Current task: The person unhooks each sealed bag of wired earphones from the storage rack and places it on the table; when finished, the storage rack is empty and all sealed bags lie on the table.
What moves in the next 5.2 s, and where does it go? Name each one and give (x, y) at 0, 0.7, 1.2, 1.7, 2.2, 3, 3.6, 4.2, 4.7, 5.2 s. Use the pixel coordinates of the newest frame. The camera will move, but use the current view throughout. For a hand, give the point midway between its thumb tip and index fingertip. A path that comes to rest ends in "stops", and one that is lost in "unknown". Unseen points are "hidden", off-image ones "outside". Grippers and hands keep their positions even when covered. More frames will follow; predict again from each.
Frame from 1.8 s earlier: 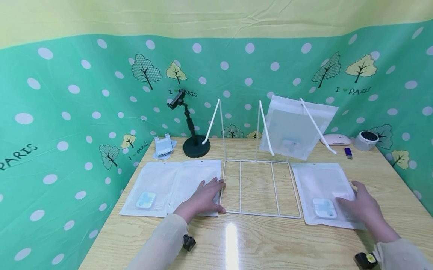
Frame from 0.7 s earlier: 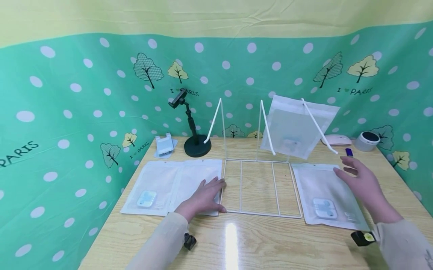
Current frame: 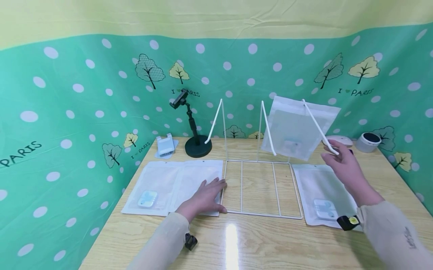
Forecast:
white translucent sealed bag of earphones: (299, 128) (300, 128) (300, 128) (299, 128) (301, 132) (304, 140) (308, 148) (314, 157) (320, 164) (328, 174)
right hand: (326, 145) (320, 139) (317, 139) (317, 139) (320, 142) (328, 144) (336, 148) (343, 155) (349, 162) (357, 171)

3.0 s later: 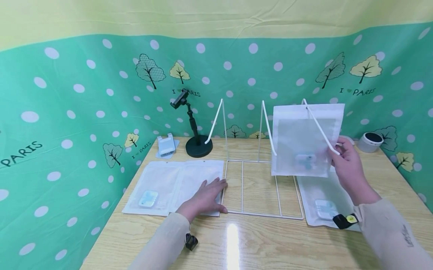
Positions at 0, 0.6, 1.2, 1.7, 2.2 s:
white translucent sealed bag of earphones: (305, 140) (310, 148) (315, 157) (321, 164) (329, 175)
right hand: (330, 144) (337, 148) (344, 155) (351, 162) (359, 172)

